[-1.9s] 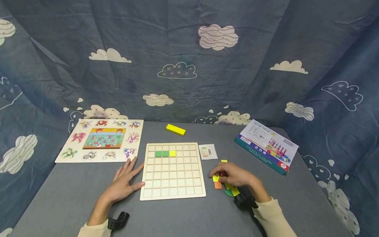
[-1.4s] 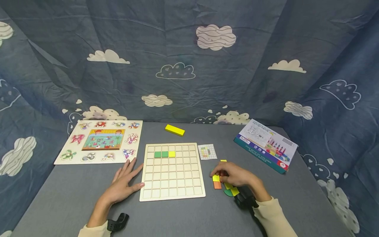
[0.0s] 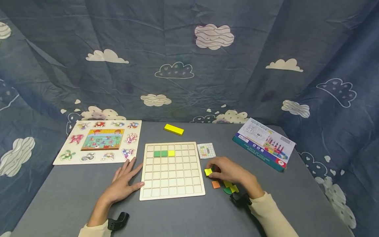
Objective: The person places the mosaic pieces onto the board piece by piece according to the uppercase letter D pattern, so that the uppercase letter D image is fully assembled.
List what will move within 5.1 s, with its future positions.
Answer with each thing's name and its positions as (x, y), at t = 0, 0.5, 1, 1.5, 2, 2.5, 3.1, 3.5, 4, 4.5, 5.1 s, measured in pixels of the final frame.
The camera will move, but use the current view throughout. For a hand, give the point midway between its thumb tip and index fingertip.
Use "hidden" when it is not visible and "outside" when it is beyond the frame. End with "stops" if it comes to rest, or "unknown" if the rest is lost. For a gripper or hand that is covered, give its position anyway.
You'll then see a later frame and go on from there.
yellow square mosaic tile: (208, 172) (196, 169) (182, 165) (166, 160) (158, 159) stops
right hand: (213, 172) (200, 170) (187, 166) (171, 160) (164, 158) (163, 160) (163, 160) (164, 162) (178, 171) (202, 179) (232, 185)

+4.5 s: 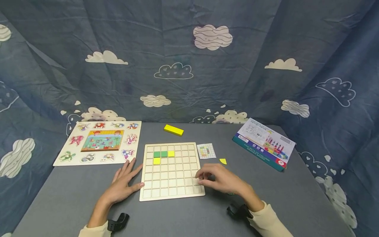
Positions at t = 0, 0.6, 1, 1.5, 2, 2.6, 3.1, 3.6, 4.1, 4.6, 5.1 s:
yellow square mosaic tile: (234, 190) (234, 190) (234, 190) (234, 190) (234, 189) (239, 186) (233, 182) (222, 178) (206, 176) (186, 175) (165, 168)
right hand: (202, 179) (231, 185) (239, 188) (240, 188) (241, 189) (244, 185) (239, 182) (227, 179) (212, 176) (192, 175) (172, 169)

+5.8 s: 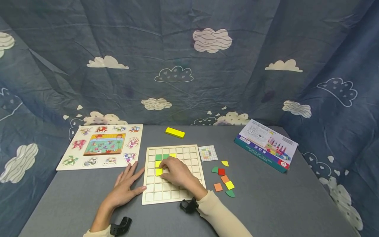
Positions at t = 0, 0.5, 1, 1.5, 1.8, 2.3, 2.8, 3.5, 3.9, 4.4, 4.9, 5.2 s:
right hand: (166, 171) (166, 170) (166, 170) (166, 171) (169, 170) (176, 174) (194, 181) (227, 181) (236, 183) stops

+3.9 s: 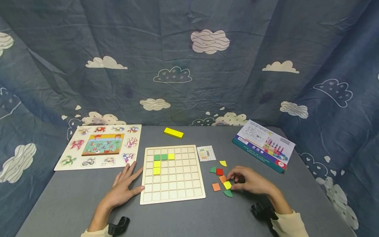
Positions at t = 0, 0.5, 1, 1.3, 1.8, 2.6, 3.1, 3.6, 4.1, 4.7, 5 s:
yellow square mosaic tile: (227, 185) (227, 185) (228, 185) (227, 185) (226, 183) (214, 182) (198, 179) (176, 179) (161, 177) (156, 179) (157, 179)
right hand: (234, 183) (234, 183) (235, 184) (234, 184) (234, 183) (222, 182) (206, 180) (185, 180) (171, 176) (166, 178) (166, 177)

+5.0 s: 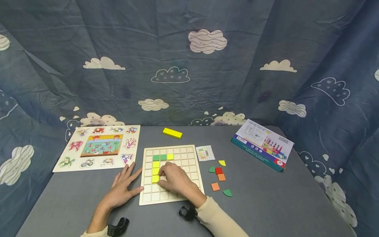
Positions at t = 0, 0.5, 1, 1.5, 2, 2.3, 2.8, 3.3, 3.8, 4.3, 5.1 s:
right hand: (165, 178) (165, 177) (165, 177) (170, 177) (193, 180) (207, 183) (219, 186) stops

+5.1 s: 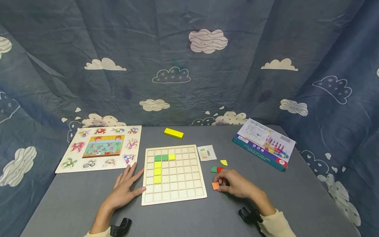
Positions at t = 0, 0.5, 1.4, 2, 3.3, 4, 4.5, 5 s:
orange square mosaic tile: (216, 186) (214, 184) (184, 181) (159, 185) (157, 188) stops
right hand: (220, 186) (219, 184) (189, 181) (166, 184) (165, 187) (165, 187) (168, 186) (186, 182)

